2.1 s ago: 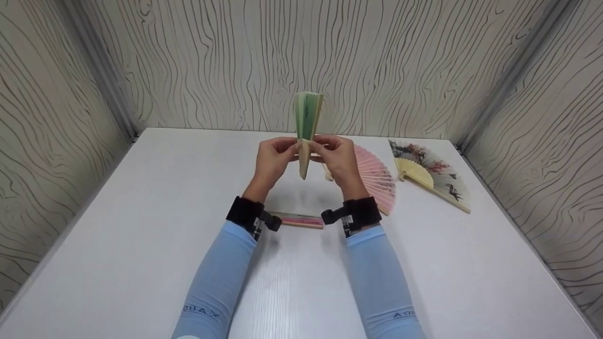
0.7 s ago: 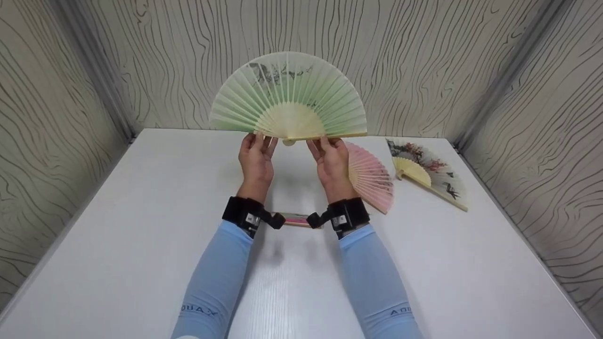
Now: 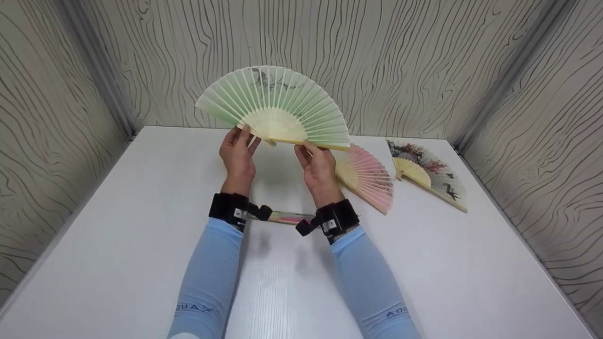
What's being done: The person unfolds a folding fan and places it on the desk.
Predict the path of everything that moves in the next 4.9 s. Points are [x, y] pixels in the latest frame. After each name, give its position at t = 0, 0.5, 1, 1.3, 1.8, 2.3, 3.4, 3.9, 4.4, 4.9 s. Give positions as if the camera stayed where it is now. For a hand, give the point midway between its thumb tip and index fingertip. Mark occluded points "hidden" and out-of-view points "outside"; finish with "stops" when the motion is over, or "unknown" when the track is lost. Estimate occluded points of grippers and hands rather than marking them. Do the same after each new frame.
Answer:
green folding fan: [275, 105] [252, 100] [264, 139] [267, 155] [269, 164] [269, 166] [272, 164] stops
left hand: [255, 132] [232, 132] [239, 149] [245, 163] [246, 175] [244, 177] [254, 177] [248, 146] [279, 188] [271, 214]
right hand: [315, 145] [321, 152] [312, 199] [313, 208] [316, 213] [316, 213] [321, 210] [341, 174] [323, 190] [317, 226]

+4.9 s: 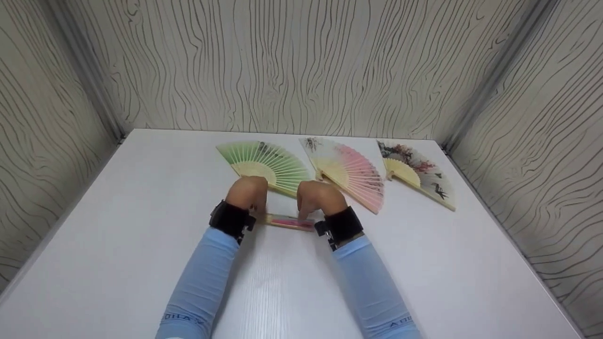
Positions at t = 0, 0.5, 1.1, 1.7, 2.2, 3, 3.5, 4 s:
pink and white folding fan: [274, 220] [276, 219] [280, 201] [293, 150] [292, 132] [302, 130] stops
left hand: [264, 215] [264, 221] [273, 214] [294, 173] [304, 154] stops
right hand: [309, 227] [308, 231] [307, 214] [320, 144] [307, 153] stops

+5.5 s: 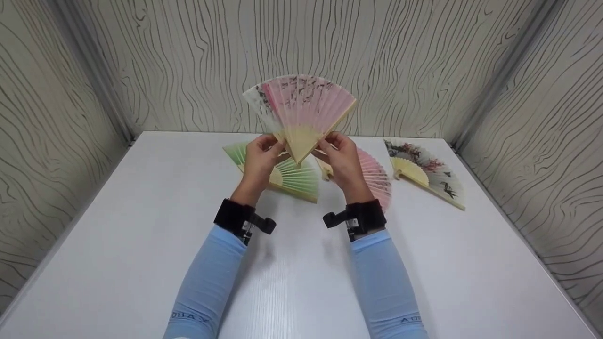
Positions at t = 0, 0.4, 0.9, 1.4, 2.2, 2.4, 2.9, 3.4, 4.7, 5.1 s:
pink and white folding fan: [301, 116] [296, 103] [294, 101] [288, 96] [234, 100] [223, 106] [210, 116] [195, 134] [188, 164] [190, 166]
left hand: [293, 147] [282, 142] [281, 138] [282, 142] [222, 128] [208, 128] [191, 131] [172, 145] [164, 182] [169, 181]
right hand: [325, 144] [336, 139] [337, 140] [330, 141] [313, 148] [295, 159] [271, 174] [237, 190] [226, 221] [222, 227]

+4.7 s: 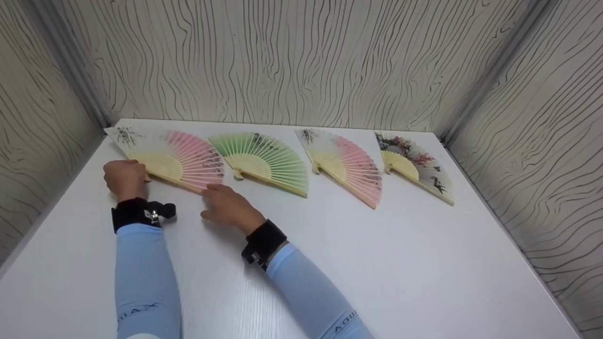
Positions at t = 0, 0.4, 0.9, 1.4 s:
left hand: [144, 174] [149, 174] [159, 176] unknown

